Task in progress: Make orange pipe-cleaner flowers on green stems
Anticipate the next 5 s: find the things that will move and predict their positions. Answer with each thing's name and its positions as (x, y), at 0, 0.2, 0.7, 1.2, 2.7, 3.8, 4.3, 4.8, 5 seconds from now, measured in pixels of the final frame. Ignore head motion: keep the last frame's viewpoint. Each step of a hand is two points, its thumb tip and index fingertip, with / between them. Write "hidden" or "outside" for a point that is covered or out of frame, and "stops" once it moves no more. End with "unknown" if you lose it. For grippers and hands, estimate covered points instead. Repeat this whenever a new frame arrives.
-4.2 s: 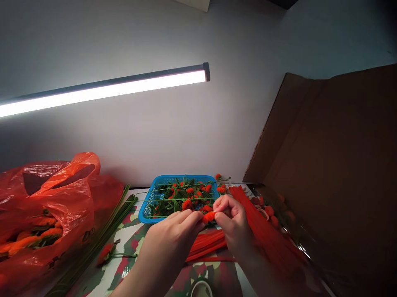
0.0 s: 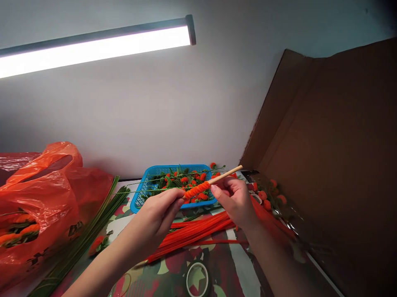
coiled orange pipe cleaner: (197, 191) (198, 191) (198, 192) (200, 191) (196, 221) (194, 191) (194, 195) (197, 216) (197, 222)
wooden stick: (210, 182) (211, 183) (211, 183) (210, 183) (209, 225) (205, 184) (204, 186) (209, 217) (206, 224)
left hand: (183, 201)/(185, 206) (184, 203)/(186, 207) (186, 204)/(185, 214) (187, 207)/(191, 208) (186, 214)/(175, 231) (183, 192)/(178, 213) (189, 200)/(184, 214) (192, 208)/(174, 225) (191, 216)/(174, 230)
right hand: (210, 186)/(206, 190) (212, 187)/(208, 191) (212, 182)/(207, 187) (211, 178)/(209, 186) (207, 217)/(207, 226) (207, 192)/(203, 190) (204, 194)/(202, 192) (205, 216)/(208, 216) (202, 217)/(209, 216)

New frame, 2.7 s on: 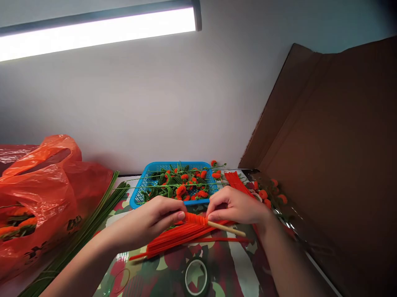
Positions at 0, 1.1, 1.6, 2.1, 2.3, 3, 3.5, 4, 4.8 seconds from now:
coiled orange pipe cleaner: (196, 219) (195, 188) (194, 193) (198, 214) (197, 220) (192, 191) (192, 196) (191, 195) (188, 186)
wooden stick: (209, 224) (206, 182) (204, 184) (210, 215) (205, 222) (201, 184) (200, 195) (203, 190) (197, 179)
left hand: (186, 212)/(174, 229) (183, 189)/(178, 210) (189, 198)/(184, 211) (192, 206)/(173, 222) (191, 214)/(174, 227) (185, 189)/(173, 210) (188, 195)/(173, 210) (183, 190)/(168, 209) (182, 185)/(172, 202)
right hand: (207, 215)/(207, 224) (208, 190)/(204, 188) (205, 191)/(203, 190) (206, 215)/(208, 214) (202, 215)/(209, 214) (203, 192)/(203, 197) (202, 192)/(204, 198) (202, 196)/(204, 203) (202, 188)/(199, 188)

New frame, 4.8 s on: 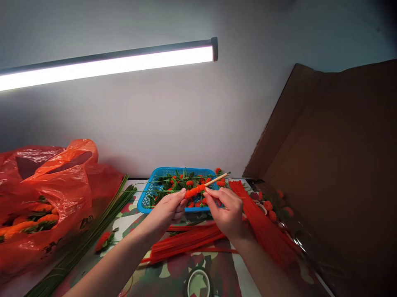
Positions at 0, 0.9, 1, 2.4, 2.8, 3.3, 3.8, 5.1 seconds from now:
coiled orange pipe cleaner: (195, 191) (195, 193) (195, 191) (196, 192) (203, 218) (196, 191) (199, 216) (200, 216)
wooden stick: (204, 186) (205, 189) (205, 185) (206, 187) (212, 221) (206, 186) (210, 219) (210, 217)
left hand: (189, 190)/(178, 207) (190, 191)/(177, 206) (189, 190)/(177, 206) (189, 190)/(178, 208) (197, 210)/(180, 221) (189, 190)/(177, 205) (190, 205)/(173, 218) (194, 208)/(177, 220)
right hand: (209, 194)/(205, 194) (209, 192)/(208, 193) (209, 193)/(207, 195) (210, 194)/(207, 196) (212, 217)/(214, 218) (210, 191)/(206, 189) (209, 218)/(210, 220) (212, 215)/(213, 216)

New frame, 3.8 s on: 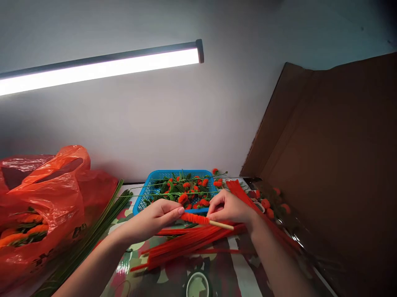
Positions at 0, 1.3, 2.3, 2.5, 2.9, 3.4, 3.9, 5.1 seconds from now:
coiled orange pipe cleaner: (195, 219) (196, 218) (198, 209) (197, 221) (192, 214) (197, 199) (205, 204) (192, 201)
wooden stick: (207, 221) (206, 219) (210, 207) (208, 224) (200, 215) (205, 194) (211, 197) (198, 200)
left hand: (186, 208)/(168, 222) (190, 210)/(173, 223) (187, 204)/(174, 219) (188, 211)/(171, 223) (186, 210)/(170, 221) (191, 198)/(182, 215) (195, 208)/(188, 227) (186, 197)/(170, 210)
right hand: (206, 219)/(207, 222) (209, 217)/(210, 217) (213, 210)/(212, 213) (209, 223)/(209, 224) (201, 211)/(202, 214) (209, 192)/(206, 191) (225, 194)/(217, 198) (203, 195)/(203, 199)

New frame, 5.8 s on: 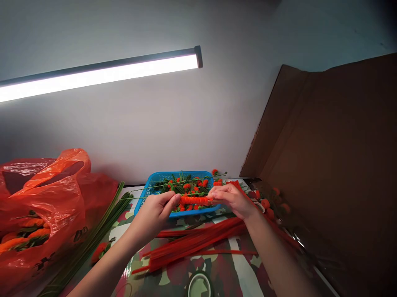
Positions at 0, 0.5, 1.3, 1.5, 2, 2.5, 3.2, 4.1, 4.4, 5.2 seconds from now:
coiled orange pipe cleaner: (195, 200) (195, 204) (177, 207) (180, 204) (170, 240) (194, 245) (207, 246) (124, 196) (121, 194) (147, 189)
wooden stick: (198, 200) (198, 205) (180, 207) (182, 205) (170, 250) (195, 259) (208, 245) (177, 248) (158, 289) (158, 289)
left hand: (181, 195)/(167, 210) (184, 198)/(168, 212) (173, 200)/(154, 214) (172, 194)/(165, 207) (164, 184)/(165, 204) (193, 209)/(197, 228) (209, 226)/(213, 244) (107, 186)/(127, 207) (124, 177)/(117, 197) (146, 182)/(154, 180)
right hand: (211, 194)/(209, 200) (207, 209)/(208, 205) (202, 212)/(193, 218) (202, 211)/(197, 214) (178, 249)/(176, 249) (199, 265)/(194, 276) (209, 253)/(207, 262) (199, 268)/(200, 277) (192, 238)/(192, 241) (203, 216)/(198, 216)

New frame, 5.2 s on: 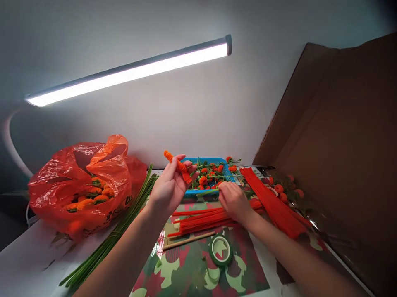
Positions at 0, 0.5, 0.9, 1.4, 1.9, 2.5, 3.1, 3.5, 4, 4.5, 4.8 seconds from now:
coiled orange pipe cleaner: (178, 166) (172, 171) (175, 170) (187, 172) (192, 171) (191, 167) (185, 166) (201, 174) (193, 178) (207, 177) (204, 174)
green stem: (218, 190) (211, 194) (209, 205) (211, 215) (217, 216) (218, 211) (213, 213) (211, 198) (218, 181) (224, 188) (221, 187)
left hand: (176, 161)/(183, 158) (173, 163)/(174, 163) (176, 163)/(176, 166) (184, 165)/(194, 173) (198, 166)/(199, 165) (194, 165)/(194, 166) (187, 164)/(187, 164) (203, 171)/(202, 172) (200, 175)/(196, 164) (210, 183)/(212, 173) (208, 178)/(208, 173)
right hand: (221, 192)/(217, 193) (211, 195)/(213, 205) (205, 202)/(210, 213) (201, 200)/(202, 213) (206, 195)/(206, 206) (207, 194)/(206, 207) (205, 195)/(201, 209) (208, 191)/(203, 203) (235, 167)/(229, 168) (231, 176)/(220, 164) (232, 177)/(220, 171)

